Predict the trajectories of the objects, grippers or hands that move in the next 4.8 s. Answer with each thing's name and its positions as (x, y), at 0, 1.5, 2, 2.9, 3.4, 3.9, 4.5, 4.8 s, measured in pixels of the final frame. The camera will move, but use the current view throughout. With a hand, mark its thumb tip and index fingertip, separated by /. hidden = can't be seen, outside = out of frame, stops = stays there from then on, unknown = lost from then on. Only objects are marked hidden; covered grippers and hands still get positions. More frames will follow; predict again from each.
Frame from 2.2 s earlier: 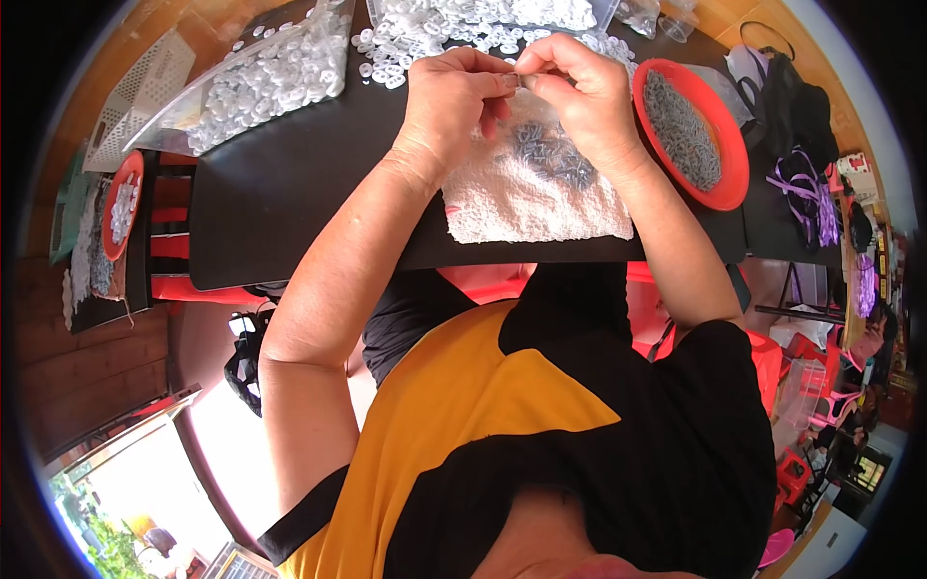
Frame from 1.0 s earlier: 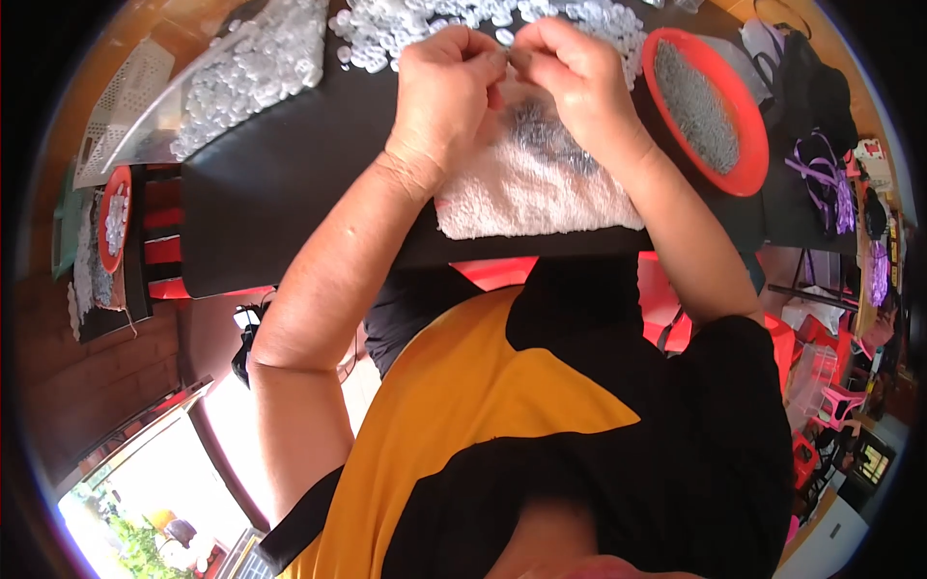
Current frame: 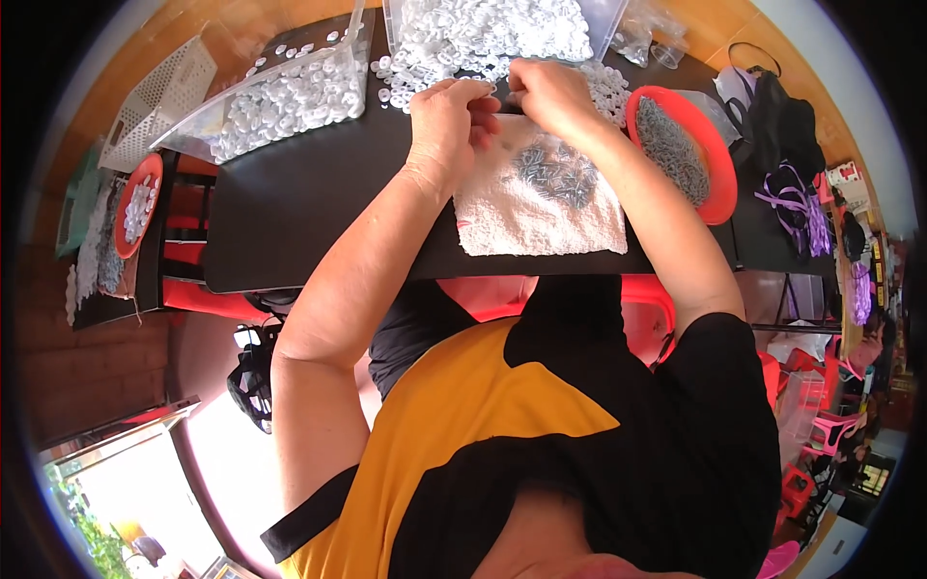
small white plastic ring: (492, 87) (514, 86) hidden hidden hidden hidden hidden hidden
white plastic button disc: hidden (520, 75) (523, 89) (528, 103) (521, 102) (529, 90) hidden hidden
left hand: (485, 88)/(491, 95) (511, 85)/(507, 83) (526, 103)/(517, 78) (540, 116)/(527, 96) (538, 112)/(527, 96) (545, 110)/(530, 74) (478, 88)/(474, 81) (440, 71)/(437, 66)
right hand: (515, 94)/(518, 84) (536, 73)/(524, 65) (540, 81)/(528, 76) (544, 93)/(527, 112) (538, 92)/(524, 112) (547, 76)/(532, 96) (308, 0)/outside (472, 46)/(470, 40)

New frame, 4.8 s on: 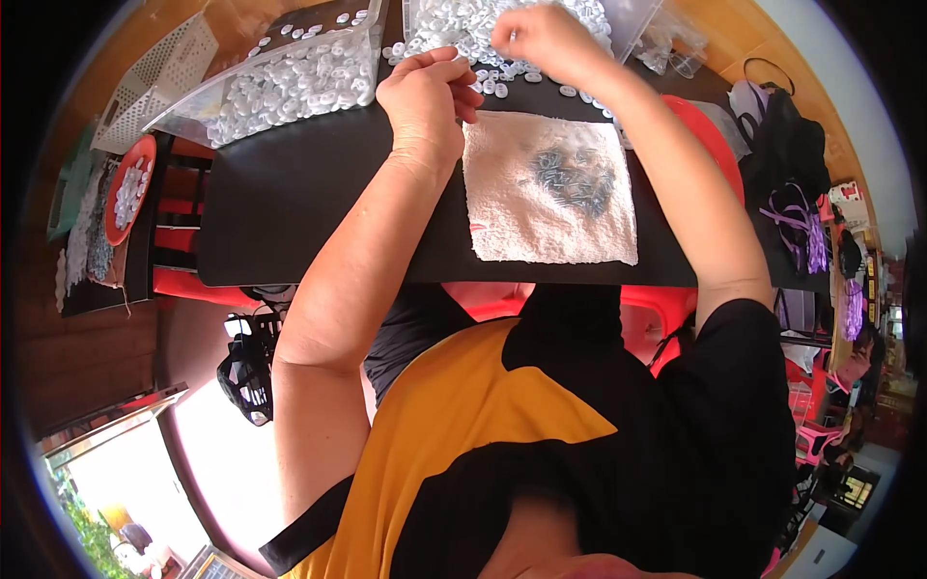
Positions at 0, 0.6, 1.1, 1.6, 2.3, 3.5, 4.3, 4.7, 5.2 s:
small white plastic ring: hidden hidden (522, 72) (518, 95) hidden (546, 110) (548, 112) (537, 111) (535, 114)
left hand: (460, 63)/(457, 58) (468, 76)/(464, 69) (505, 64)/(520, 81) (511, 83)/(515, 88) (513, 92)/(515, 86) (538, 105)/(539, 103) (535, 107)/(538, 109) (527, 105)/(526, 104) (527, 107)/(526, 107)
right hand: (495, 39)/(493, 33) (505, 74)/(494, 66) (541, 72)/(530, 63) (541, 157)/(545, 157) (532, 171)/(529, 172) (572, 119)/(559, 100) (579, 121)/(571, 104) (584, 130)/(575, 124) (585, 137)/(587, 137)

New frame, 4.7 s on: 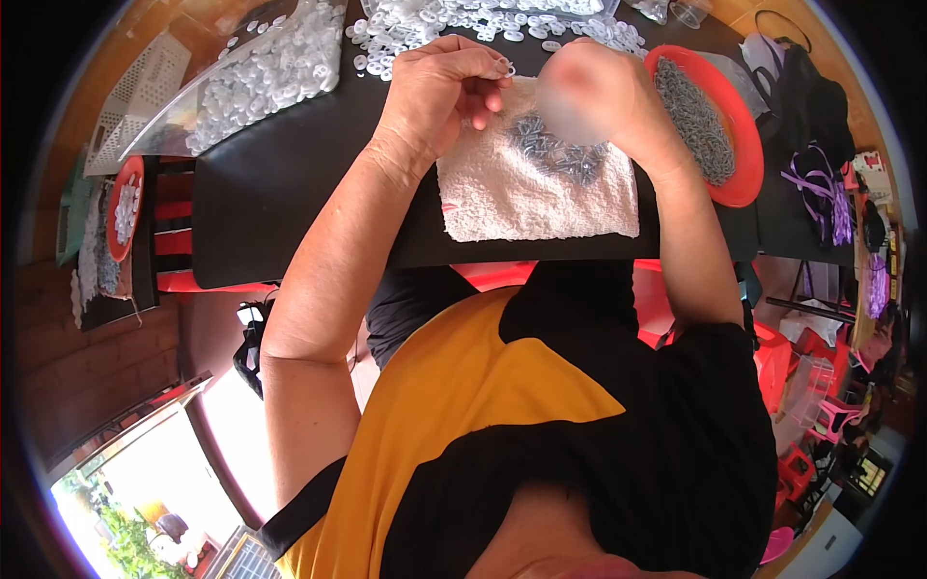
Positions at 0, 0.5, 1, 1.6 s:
right hand: (568, 86)/(557, 80) (572, 93)/(573, 93) (566, 85)/(558, 80) (549, 101)/(541, 99)

